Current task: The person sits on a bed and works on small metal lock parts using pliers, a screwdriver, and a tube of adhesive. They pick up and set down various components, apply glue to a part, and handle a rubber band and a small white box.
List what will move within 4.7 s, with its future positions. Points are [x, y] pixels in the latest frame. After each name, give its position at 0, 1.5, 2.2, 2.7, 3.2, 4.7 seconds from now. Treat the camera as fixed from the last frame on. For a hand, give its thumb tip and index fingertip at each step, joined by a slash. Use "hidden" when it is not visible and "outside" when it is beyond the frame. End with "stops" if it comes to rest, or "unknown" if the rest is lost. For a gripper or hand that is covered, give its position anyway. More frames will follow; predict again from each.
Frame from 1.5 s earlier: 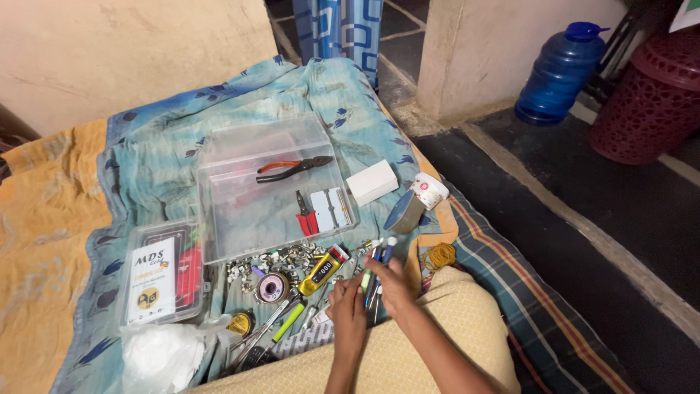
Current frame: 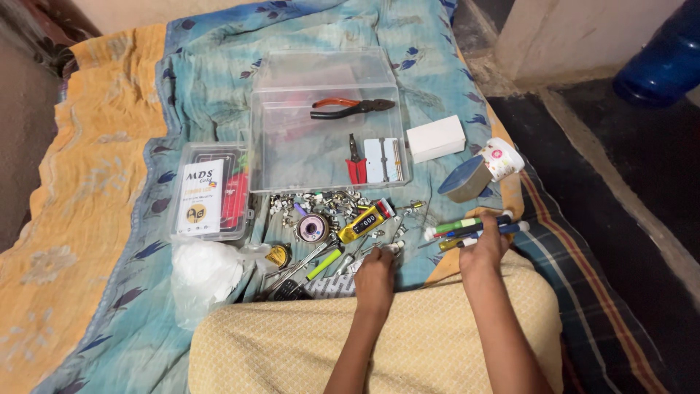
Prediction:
bundle of precision screwdrivers: [472, 229] [401, 244] [392, 238] [412, 250] [416, 267] [413, 262]
left hand: [390, 265]/[389, 258] [406, 271]/[392, 223] [408, 264]/[404, 253] [411, 272]/[403, 253] [409, 285]/[408, 266] [422, 279]/[413, 261]
right hand: [483, 214]/[493, 211] [384, 249]/[386, 242] [414, 223]/[425, 199] [400, 243]/[429, 209] [410, 271]/[415, 234] [406, 247]/[421, 225]

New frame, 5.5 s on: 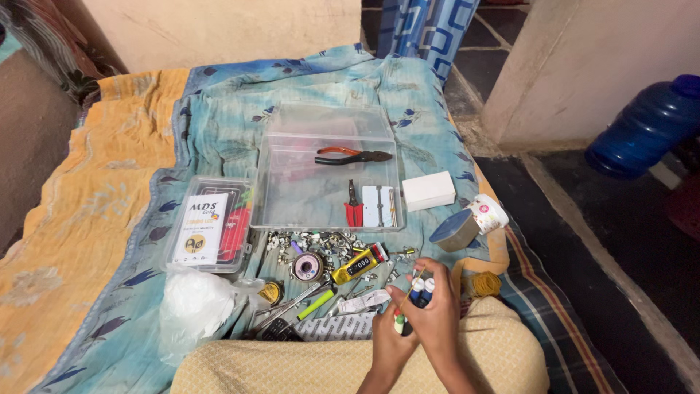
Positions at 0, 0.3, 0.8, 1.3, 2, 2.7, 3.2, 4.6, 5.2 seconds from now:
bundle of precision screwdrivers: [413, 302] [415, 311] [412, 308] [404, 299] [375, 276] [367, 275] [379, 275] [383, 299] [428, 345]
thin rubber band: hidden [419, 292] [415, 292] [397, 291] [372, 291] [367, 297] [380, 308] hidden hidden
left hand: [424, 318]/[413, 304] [419, 327]/[403, 307] [423, 327]/[406, 309] [406, 308]/[400, 287] [390, 300]/[386, 281] [381, 290]/[373, 287] [385, 296]/[371, 290] [379, 302]/[369, 293] [401, 335]/[399, 327]
right hand: [392, 291]/[420, 266] [405, 300]/[421, 286] [397, 308]/[422, 285] [384, 301]/[414, 268] [384, 301]/[389, 283] [355, 348]/[367, 342] [355, 358]/[362, 355] [378, 302]/[393, 266] [395, 329]/[404, 319]

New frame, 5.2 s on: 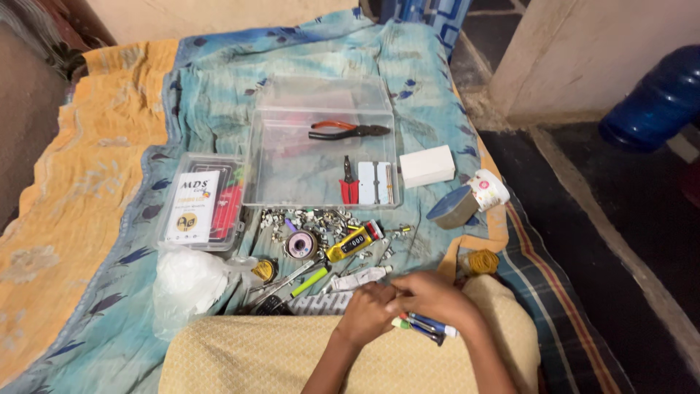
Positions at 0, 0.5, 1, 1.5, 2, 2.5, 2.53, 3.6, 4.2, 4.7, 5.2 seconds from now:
bundle of precision screwdrivers: [424, 325] [418, 299] [365, 261] [310, 254] [312, 257] [373, 270] [375, 273] [392, 312] [387, 269] [321, 247] [354, 258]
thin rubber band: hidden hidden hidden [332, 299] [350, 275] [372, 278] [374, 281] hidden hidden [321, 256] [353, 265]
left hand: [398, 315]/[396, 307] [379, 299]/[375, 285] [358, 277]/[351, 272] [331, 270]/[325, 262] [338, 260]/[325, 256] [363, 277]/[356, 259] [363, 279]/[357, 263] [373, 295]/[379, 290] [371, 296]/[364, 293] [336, 269]/[322, 261] [370, 284]/[365, 268]
right hand: [391, 310]/[401, 299] [359, 317]/[368, 273] [348, 326]/[331, 308] [350, 327]/[351, 333] [383, 277]/[370, 240] [369, 280]/[395, 232] [369, 279]/[394, 234] [382, 301]/[389, 295] [357, 297]/[363, 272] [341, 322]/[338, 317] [370, 266]/[365, 255]

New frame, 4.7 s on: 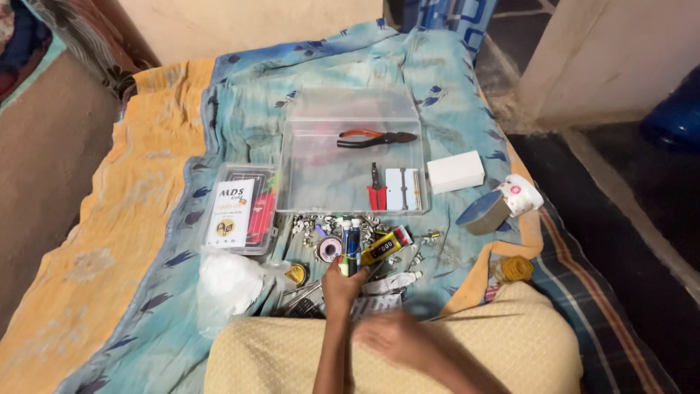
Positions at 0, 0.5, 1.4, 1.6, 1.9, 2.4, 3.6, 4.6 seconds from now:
bundle of precision screwdrivers: [350, 250] [385, 261] [388, 258] [375, 243] [330, 192] [294, 187] stops
lime green handled tool: [339, 284] [339, 284] [339, 284] [339, 284] [339, 284] hidden [337, 291] [373, 248]
slim silver metal tool: [305, 293] [305, 293] [305, 293] [305, 293] hidden hidden [327, 278] [273, 276]
thin rubber band: [350, 258] [383, 267] [388, 265] [376, 245] hidden hidden hidden hidden
left hand: [365, 271]/[351, 263] [400, 287]/[394, 271] [406, 282]/[398, 266] [390, 277]/[381, 250] [343, 209]/[333, 194] [280, 204]/[281, 195] [320, 284]/[322, 278] [289, 278]/[303, 271]
right hand: [371, 324]/[368, 319] [401, 269]/[396, 257] [399, 271]/[401, 259] [383, 262]/[379, 254] [339, 205]/[342, 203] [300, 193]/[307, 192] [359, 281]/[354, 270] [370, 258]/[373, 253]

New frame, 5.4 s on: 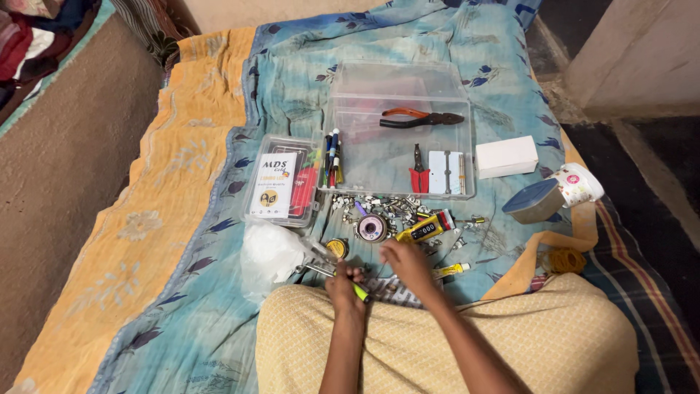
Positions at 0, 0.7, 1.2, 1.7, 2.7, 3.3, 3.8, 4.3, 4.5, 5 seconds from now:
large yellow adhesive tube: [424, 229] [424, 229] [424, 229] [424, 229] [424, 229] [419, 232] [389, 217] [371, 240] stops
lime green handled tool: [352, 286] [357, 276] [365, 282] [366, 280] [404, 274] [351, 266] [355, 273] [363, 274] [364, 272] [368, 264]
slim silver metal tool: [325, 273] [338, 253] [358, 253] [357, 253] hidden [338, 244] [335, 249] [349, 247] [354, 248] [358, 248]
left hand: [340, 258]/[344, 265] [363, 249]/[361, 256] [371, 252]/[380, 256] [372, 250]/[373, 251] [401, 271]/[381, 262] [371, 252]/[366, 253] [367, 249]/[363, 251] [377, 250]/[375, 256] [383, 256]/[382, 253] [378, 249]/[385, 253]
right hand: [382, 252]/[381, 253] [412, 258]/[403, 247] [386, 273]/[378, 268] [376, 263]/[378, 237] [404, 233]/[401, 250] [418, 241]/[414, 215] [390, 237]/[390, 231] [382, 271]/[378, 241] [380, 283]/[388, 244] [372, 306]/[385, 253]

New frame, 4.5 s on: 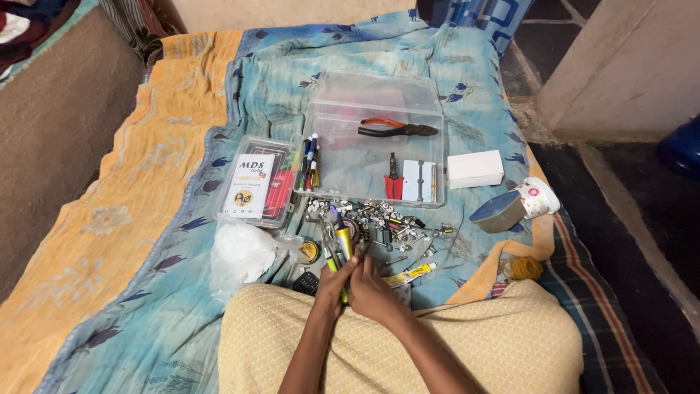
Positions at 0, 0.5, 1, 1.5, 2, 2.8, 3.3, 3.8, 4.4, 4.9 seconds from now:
large yellow adhesive tube: [347, 247] [347, 248] [334, 260] [397, 251] [415, 268] [408, 266] [404, 272] [416, 269] [432, 273] [448, 290]
lime green handled tool: [335, 273] [334, 266] [320, 265] [382, 252] [400, 266] [392, 266] [389, 270] [401, 278] [413, 278] [433, 289]
slim silver metal tool: [328, 251] [331, 251] [309, 249] [351, 249] [395, 249] [387, 251] [383, 254] [401, 259] [419, 263] [445, 280]
thin rubber band: hidden hidden hidden hidden hidden [463, 247] [428, 262] [430, 260] [464, 243] [481, 251]
left hand: [357, 259]/[356, 257] [352, 253]/[359, 257] [338, 250]/[338, 253] [407, 249]/[405, 247] [427, 268]/[423, 265] [416, 268]/[417, 264] [413, 271]/[413, 266] [424, 284]/[427, 273] [433, 291]/[432, 279] [450, 305]/[441, 284]
right hand: [353, 286]/[361, 248] [344, 308]/[358, 257] [382, 297]/[372, 263] [499, 268]/[496, 264] [505, 263]/[500, 262] [464, 250]/[463, 257] [434, 263]/[420, 250] [433, 266]/[428, 255] [489, 234]/[489, 205] [504, 227]/[503, 195]

